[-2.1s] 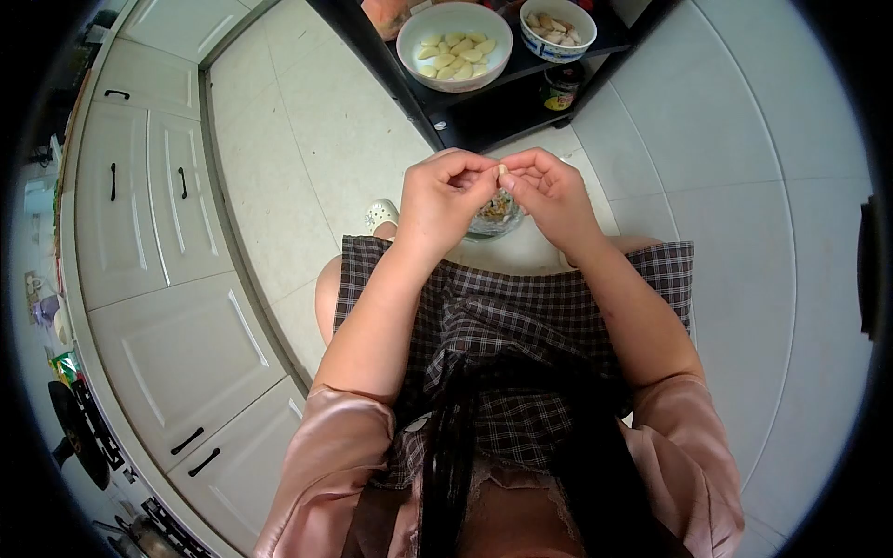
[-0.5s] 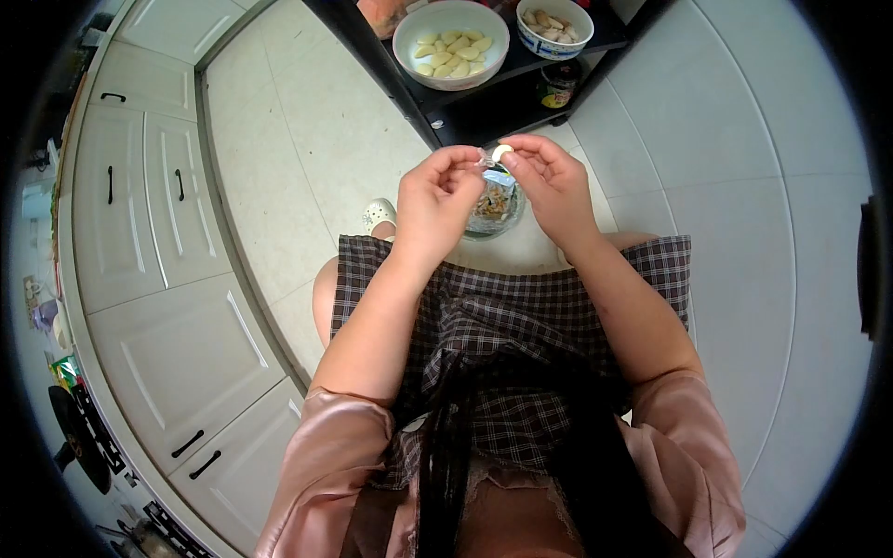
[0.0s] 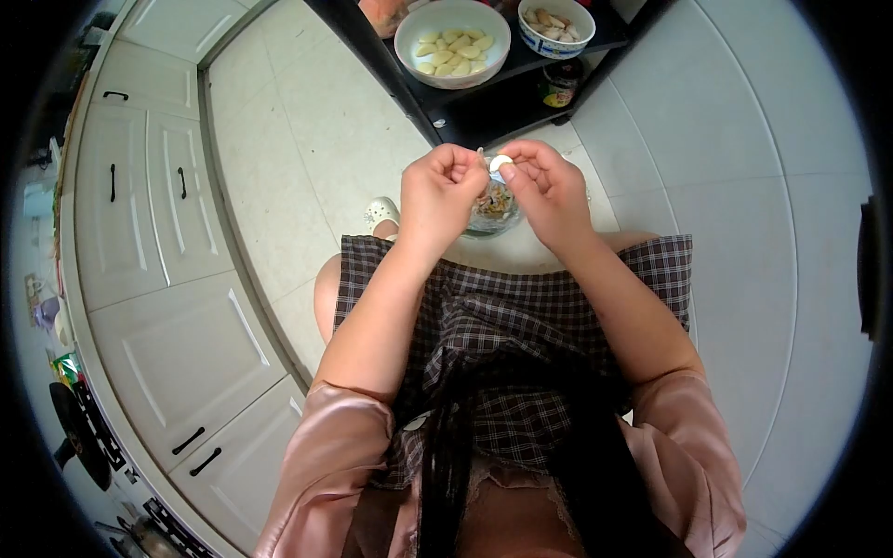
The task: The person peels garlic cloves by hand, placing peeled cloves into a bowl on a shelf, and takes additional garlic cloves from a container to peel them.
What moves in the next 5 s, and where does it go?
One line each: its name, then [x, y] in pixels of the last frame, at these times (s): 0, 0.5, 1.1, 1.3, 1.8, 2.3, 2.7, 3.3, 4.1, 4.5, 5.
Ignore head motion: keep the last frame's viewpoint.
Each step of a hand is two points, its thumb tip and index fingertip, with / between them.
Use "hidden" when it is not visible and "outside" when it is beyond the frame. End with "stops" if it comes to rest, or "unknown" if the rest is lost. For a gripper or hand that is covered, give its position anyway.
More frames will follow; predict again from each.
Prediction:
garlic clove: [500, 163] [505, 164] [495, 170] [492, 169] [496, 172] [494, 178] [493, 170] [492, 168] [500, 166] [505, 168] [498, 126]
left hand: [482, 162]/[481, 166] [470, 163]/[464, 160] [486, 166]/[485, 167] [486, 165]/[486, 168] [482, 182]/[479, 176] [482, 179]/[484, 178] [482, 162]/[490, 169] [478, 169]/[482, 162] [489, 174]/[487, 172] [467, 161]/[468, 154] [475, 150]/[479, 146]
right hand: [503, 169]/[500, 157] [505, 172]/[502, 156] [497, 182]/[493, 162] [494, 183]/[493, 165] [499, 184]/[500, 169] [503, 186]/[497, 170] [498, 184]/[492, 164] [495, 180]/[486, 159] [505, 173]/[495, 163] [515, 167]/[501, 158] [506, 135]/[501, 123]

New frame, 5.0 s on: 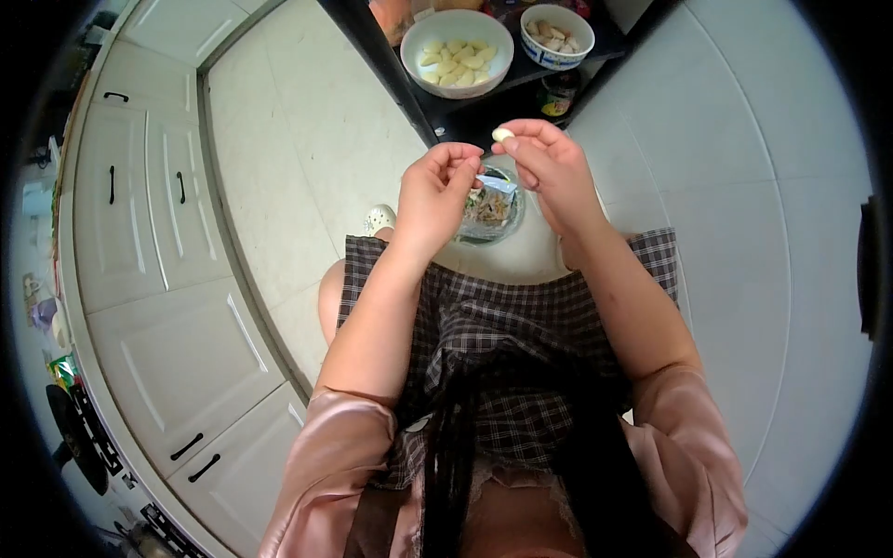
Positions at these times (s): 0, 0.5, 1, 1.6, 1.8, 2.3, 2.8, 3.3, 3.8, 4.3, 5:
small garlic clove: hidden hidden [499, 165] [499, 150] [500, 152] [493, 159] [496, 153] [499, 145] [490, 160] [483, 164] [490, 152]
left hand: [479, 158]/[483, 155] [463, 142]/[470, 134] [494, 170]/[494, 159] [495, 153]/[496, 149] [491, 154]/[494, 150] [484, 161]/[487, 159] [486, 161]/[486, 163] [484, 172]/[484, 168] [481, 159]/[484, 159] [476, 162]/[481, 164] [483, 166]/[483, 163]
right hand: [510, 144]/[504, 132] [500, 105]/[486, 91] [505, 157]/[493, 123] [512, 156]/[500, 146] [512, 157]/[499, 145] [507, 161]/[500, 149] [506, 152]/[493, 146] [509, 144]/[499, 137] [502, 157]/[494, 150] [500, 161]/[491, 156] [500, 154]/[493, 142]

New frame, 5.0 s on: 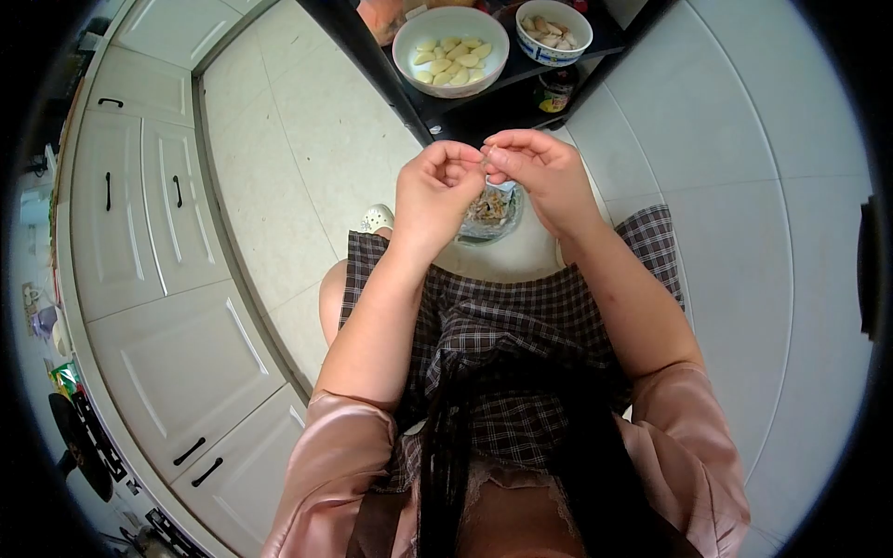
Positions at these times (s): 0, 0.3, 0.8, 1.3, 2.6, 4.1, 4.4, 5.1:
small garlic clove: [487, 152] [490, 150] [480, 162] [495, 146] [498, 145] [495, 140] [478, 75] hidden
left hand: [479, 167]/[480, 163] [479, 163]/[480, 156] [474, 165]/[473, 169] [468, 161]/[467, 155] [486, 168]/[481, 163] [481, 192]/[476, 185] [485, 181]/[470, 181] [482, 175]/[482, 169]
right hand: [497, 154]/[490, 141] [497, 161]/[487, 140] [491, 171]/[481, 152] [507, 148]/[489, 139] [509, 139]/[495, 149] [507, 141]/[500, 136] [486, 78]/[484, 76] [575, 11]/[573, 6]

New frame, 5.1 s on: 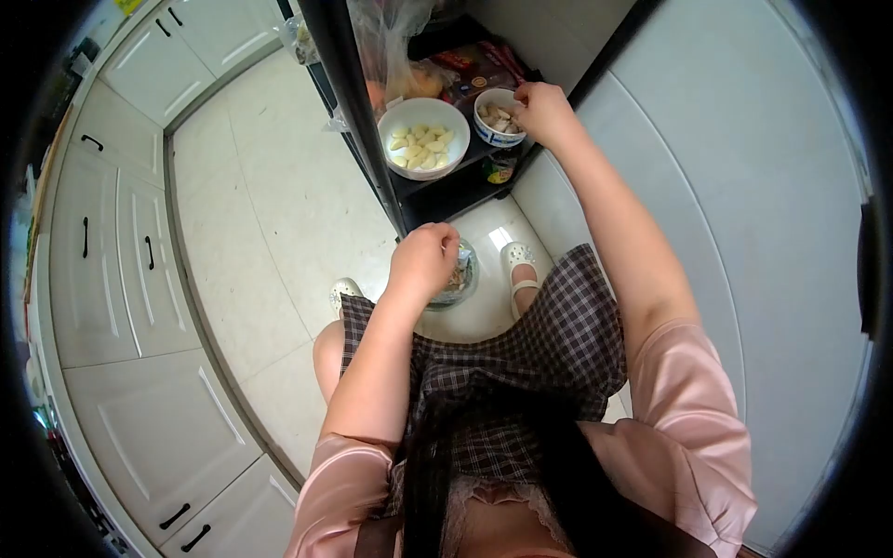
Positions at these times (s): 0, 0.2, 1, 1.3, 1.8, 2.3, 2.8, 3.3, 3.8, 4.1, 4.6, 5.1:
small blue-patterned white bowl: [501, 119] [503, 118] [475, 185] [462, 196] [454, 200] [469, 191] [468, 188] [483, 174] [512, 115] stops
garlic clove: hidden hidden hidden hidden hidden hidden hidden hidden [442, 200] [445, 198] [460, 207] [467, 210]
left hand: [452, 242]/[451, 237] [455, 243]/[454, 239] [439, 203]/[431, 188] [421, 200]/[446, 189] [405, 206]/[427, 189] [410, 205]/[429, 188] [411, 205]/[426, 197] [417, 201]/[426, 193] [434, 198]/[440, 197] [432, 194]/[443, 198] [442, 207]/[445, 209] [462, 220]/[459, 211]
right hand: [522, 99]/[519, 94] [532, 105]/[534, 103] [492, 200]/[500, 182] [473, 218]/[494, 187] [452, 235]/[482, 202] [465, 222]/[498, 190] [463, 218]/[496, 185] [491, 196]/[496, 187] [522, 119]/[515, 128] [501, 148]/[504, 156] [463, 219]/[452, 209] [476, 216]/[466, 204]

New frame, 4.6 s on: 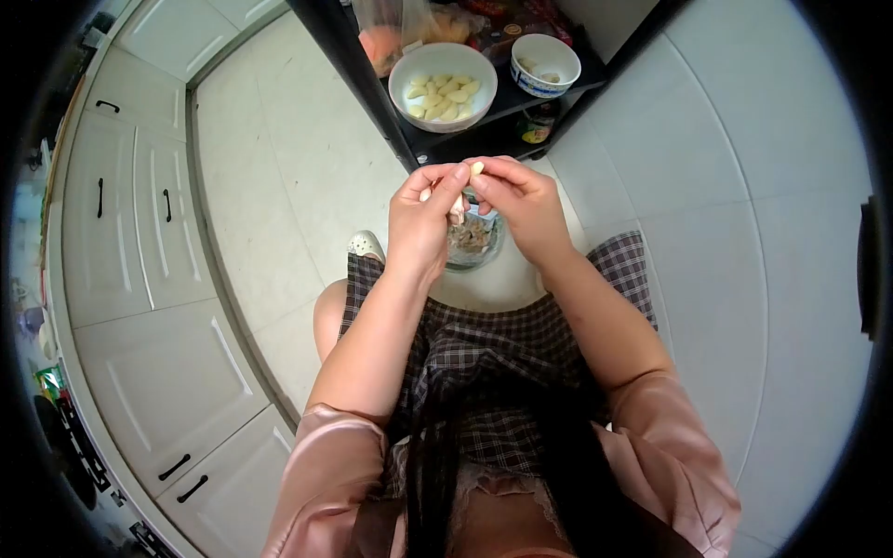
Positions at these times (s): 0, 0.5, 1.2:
left hand: [455, 166]/[459, 169] [477, 184]/[476, 173] [465, 187]/[469, 187]

